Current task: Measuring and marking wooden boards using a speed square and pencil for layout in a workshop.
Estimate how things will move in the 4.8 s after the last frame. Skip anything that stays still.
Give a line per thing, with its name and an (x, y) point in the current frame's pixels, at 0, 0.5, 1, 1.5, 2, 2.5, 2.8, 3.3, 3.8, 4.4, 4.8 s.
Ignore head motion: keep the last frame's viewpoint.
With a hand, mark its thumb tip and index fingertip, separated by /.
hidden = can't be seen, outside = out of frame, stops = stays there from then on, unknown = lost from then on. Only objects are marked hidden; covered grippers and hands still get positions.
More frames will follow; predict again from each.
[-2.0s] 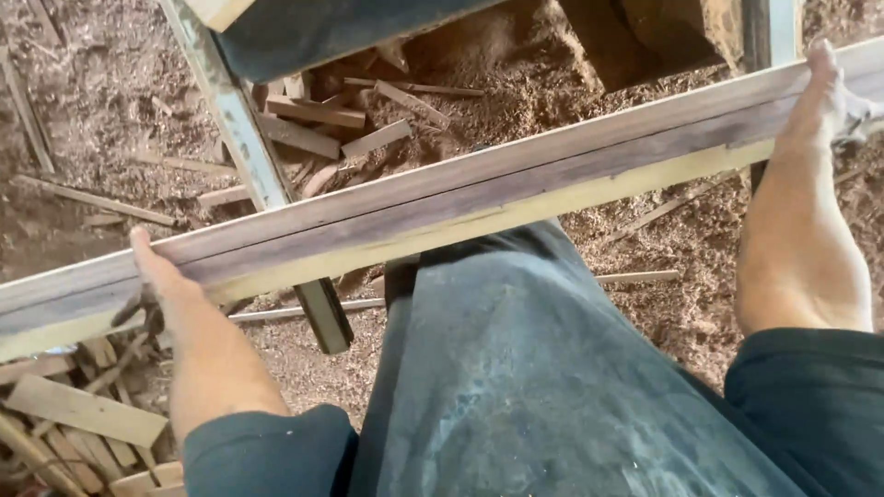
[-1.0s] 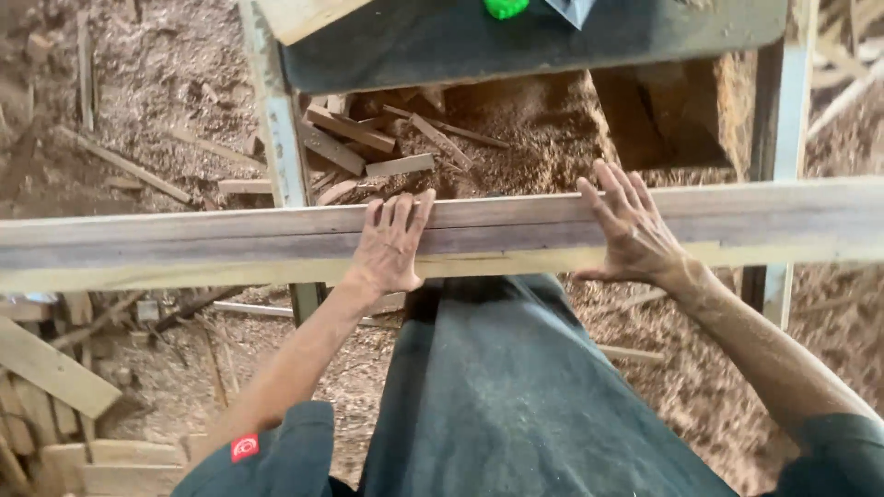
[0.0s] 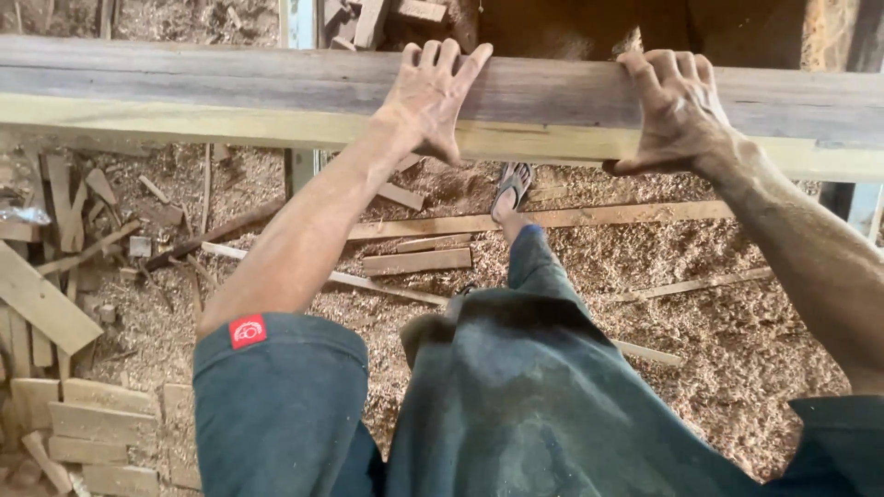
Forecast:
long wooden beam: (477, 108) (487, 104) (487, 99) (499, 111) (493, 124) (444, 133) (454, 157) (517, 176) (561, 157) stops
left hand: (455, 164)/(485, 44) (454, 164)/(500, 43) (456, 178)/(499, 62) (429, 152)/(494, 110) (438, 179)/(486, 165) (479, 200)/(485, 222) (475, 210)/(460, 202) (537, 215)/(532, 182) outside outside outside
right hand: (615, 170)/(622, 57) (610, 168)/(621, 56) (604, 180)/(625, 74) (599, 204)/(633, 125) (579, 220)/(626, 185) (586, 230)/(613, 227) (575, 238)/(624, 236) (716, 388)/(715, 386) outside outside outside

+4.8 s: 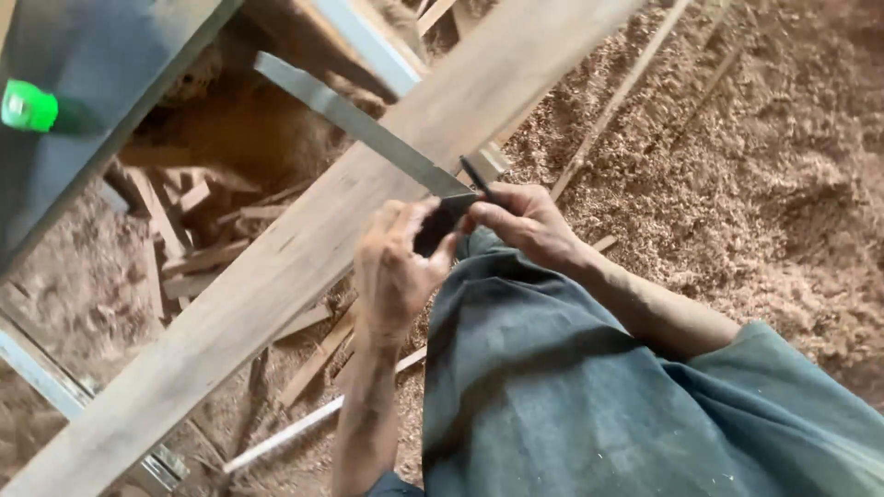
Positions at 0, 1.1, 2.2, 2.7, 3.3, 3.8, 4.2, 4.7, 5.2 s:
metal try square with black handle: (401, 156) outside outside outside outside outside outside outside outside
black pen: (477, 179) (742, 72) outside outside outside outside outside outside outside
left hand: (453, 240)/(435, 206) (648, 22)/outside (642, 27)/outside (651, 30)/outside outside outside outside outside outside
right hand: (466, 211)/(460, 220) (747, 39)/(723, 61) outside outside outside outside outside outside outside

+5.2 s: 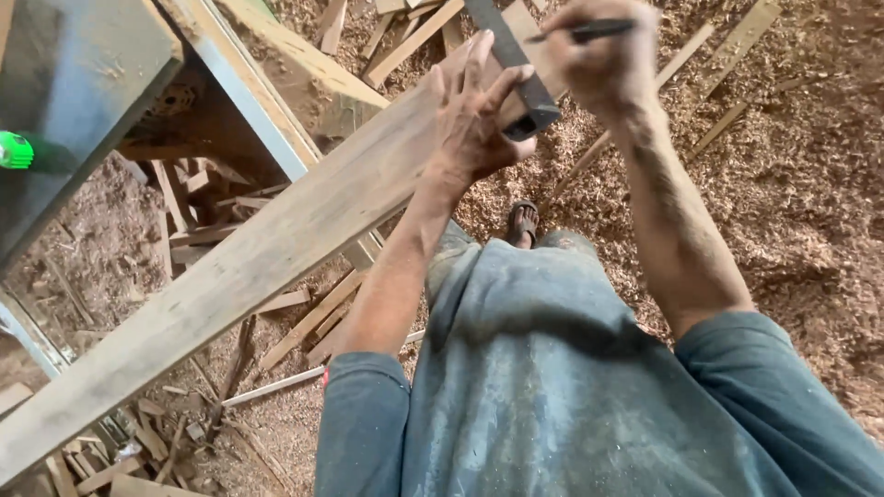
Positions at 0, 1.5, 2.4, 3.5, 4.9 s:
metal try square with black handle: (522, 76) (351, 193) (360, 47) (421, 44) (413, 33)
black pen: (583, 30) (664, 235) outside outside outside
left hand: (528, 143)/(524, 70) (360, 205)/(365, 183) (384, 89)/(377, 70) (403, 67)/(425, 53) (397, 61)/(412, 35)
right hand: (569, 22)/(551, 27) (624, 249)/(623, 257) outside (443, 17)/(446, 23) (440, 10)/(443, 18)

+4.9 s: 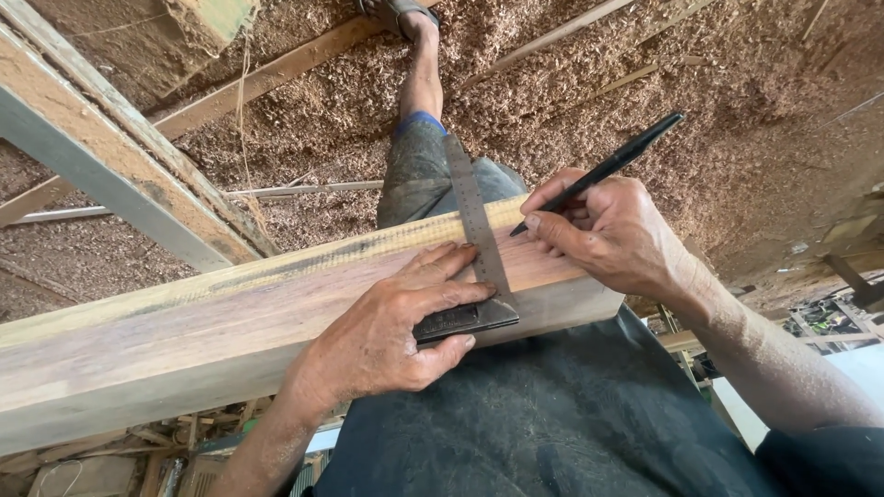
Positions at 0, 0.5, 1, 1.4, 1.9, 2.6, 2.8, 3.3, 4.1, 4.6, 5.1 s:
metal try square with black handle: (483, 255) (482, 254) (479, 252) (484, 251) (485, 248) (577, 235) (587, 232) (598, 232) stops
black pen: (598, 173) (592, 175) (561, 184) (550, 188) (563, 191) (721, 141) (722, 143) (704, 153) (649, 149) (635, 153) (659, 171)
left hand: (465, 340)/(491, 290) (470, 335)/(494, 289) (465, 334)/(493, 292) (467, 341)/(493, 292) (462, 342)/(493, 291) (570, 320)/(588, 267) (579, 319)/(595, 265) stops
right hand: (529, 217)/(525, 219) (526, 220)/(522, 223) (508, 224)/(508, 222) (502, 224)/(504, 233) (520, 253)/(528, 267) (631, 183)/(631, 189) (638, 181)/(631, 190) (632, 194)/(628, 197) (600, 192)/(602, 209) (602, 200)/(601, 215) (627, 237)/(630, 246)

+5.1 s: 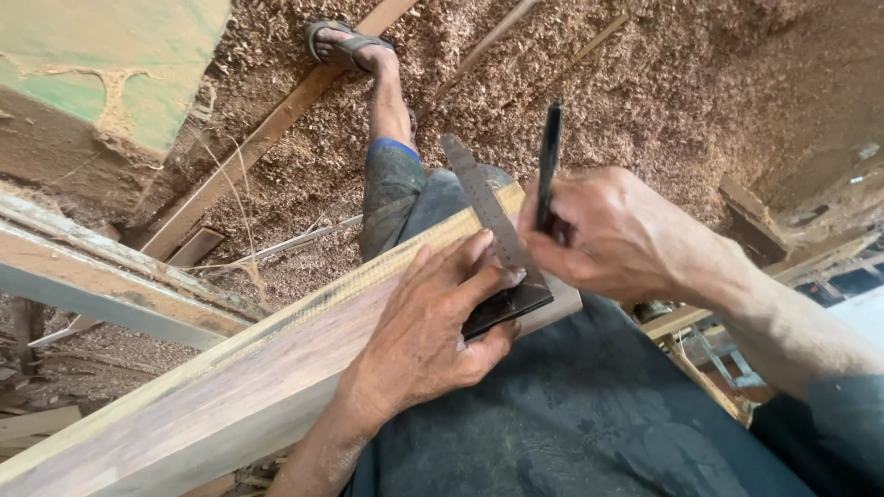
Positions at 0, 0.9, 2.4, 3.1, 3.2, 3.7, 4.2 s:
metal try square with black handle: (506, 242) (380, 327) (501, 334) (484, 241) (489, 239) (486, 232) (487, 229)
black pen: (547, 168) (617, 151) (644, 174) (623, 97) (585, 117) (542, 122) (545, 117)
left hand: (510, 331)/(513, 275) (400, 374)/(387, 355) (498, 353)/(504, 348) (499, 334)/(485, 223) (506, 332)/(484, 218) (508, 323)/(480, 212) (507, 323)/(480, 212)
right hand: (531, 242)/(544, 246) (588, 169)/(590, 175) (604, 168)/(608, 180) (557, 143)/(555, 158) (533, 158)/(538, 173) (500, 165)/(508, 175) (501, 154)/(507, 167)

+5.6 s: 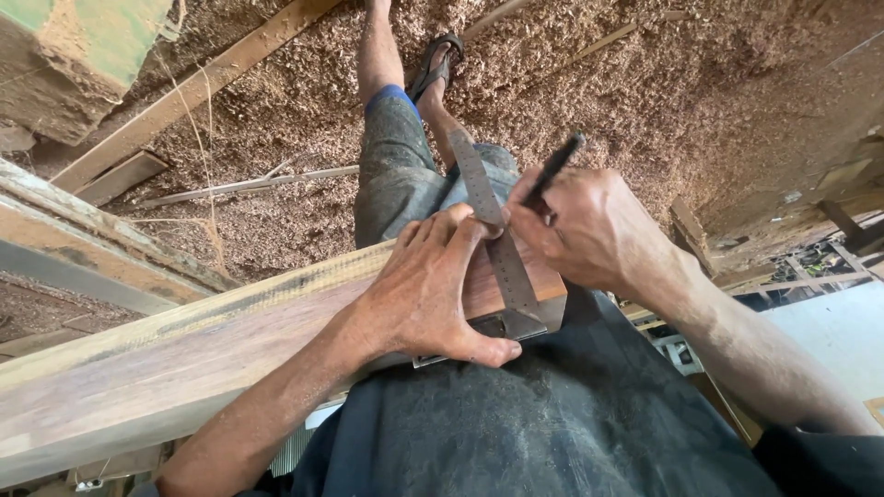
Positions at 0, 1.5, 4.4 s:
metal try square with black handle: (503, 262) (262, 311) (282, 437)
black pen: (546, 177) (633, 112) hidden
left hand: (511, 358)/(492, 230) (336, 368)/(285, 351) (277, 443)/(281, 434)
right hand: (511, 206)/(522, 203) (581, 123)/(577, 131) (182, 402)/(195, 399)

